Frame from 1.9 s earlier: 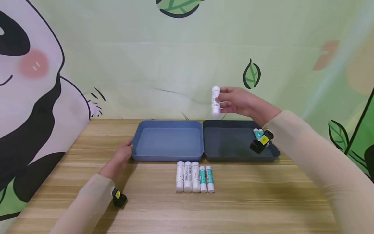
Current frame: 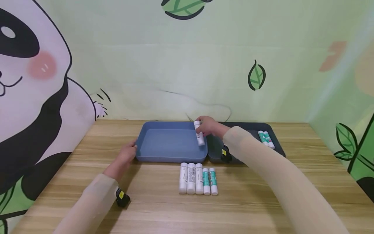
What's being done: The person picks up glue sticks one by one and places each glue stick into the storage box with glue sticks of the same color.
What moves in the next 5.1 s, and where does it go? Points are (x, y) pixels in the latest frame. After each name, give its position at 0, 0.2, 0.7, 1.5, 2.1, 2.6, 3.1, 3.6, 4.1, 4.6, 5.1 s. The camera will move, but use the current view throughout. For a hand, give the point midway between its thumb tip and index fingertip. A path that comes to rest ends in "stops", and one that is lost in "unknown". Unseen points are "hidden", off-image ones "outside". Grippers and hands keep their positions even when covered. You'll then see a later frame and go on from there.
right hand: (194, 126) (194, 128) (193, 130) (195, 132) (195, 131) (196, 118) (207, 120) (212, 142) (212, 164) (210, 170) (208, 171)

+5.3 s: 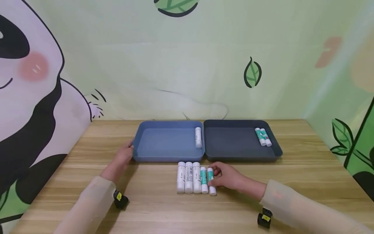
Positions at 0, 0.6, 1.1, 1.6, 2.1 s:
green and white glue stick: (212, 181) (214, 181) (217, 164) (240, 120) (255, 97)
right hand: (205, 171) (207, 170) (211, 154) (231, 114) (243, 94)

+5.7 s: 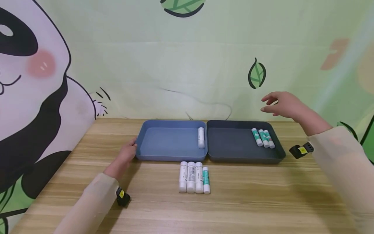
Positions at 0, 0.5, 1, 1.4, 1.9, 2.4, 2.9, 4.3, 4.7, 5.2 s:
green and white glue stick: (206, 180) (206, 180) (206, 180) (206, 180) (206, 180) (206, 180) (206, 180) (211, 174) (217, 157) (230, 130)
right hand: (254, 107) (250, 113) (235, 138) (218, 160) (210, 167) (203, 169) (201, 169) (205, 164) (210, 148) (222, 121)

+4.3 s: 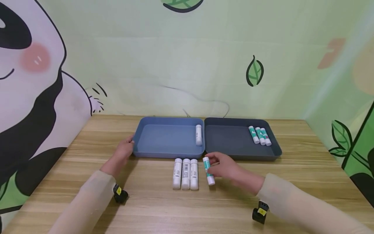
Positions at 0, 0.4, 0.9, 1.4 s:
green and white glue stick: (209, 171) (215, 154) (228, 127) hidden
right hand: (203, 161) (207, 145) (220, 118) unknown

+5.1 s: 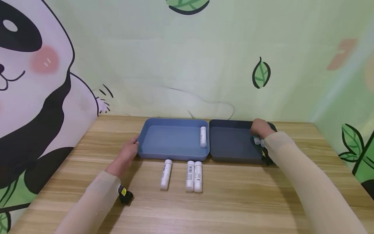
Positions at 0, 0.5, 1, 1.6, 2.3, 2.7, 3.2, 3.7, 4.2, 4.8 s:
right hand: (247, 132) (248, 110) (233, 115) (210, 155) (199, 165) (198, 165) (196, 166) (195, 165) (196, 166) (197, 159)

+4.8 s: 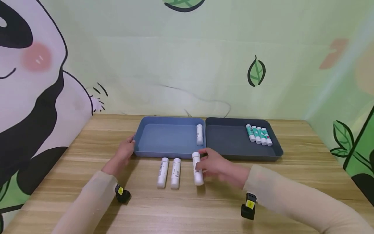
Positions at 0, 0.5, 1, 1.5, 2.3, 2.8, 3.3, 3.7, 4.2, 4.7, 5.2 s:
white glue stick: (198, 168) (200, 139) (200, 108) (195, 112) (194, 129) (193, 132) stops
right hand: (194, 157) (196, 130) (196, 102) (191, 107) (189, 122) (188, 126) (190, 130) (190, 129) (192, 116) (183, 147) (179, 164)

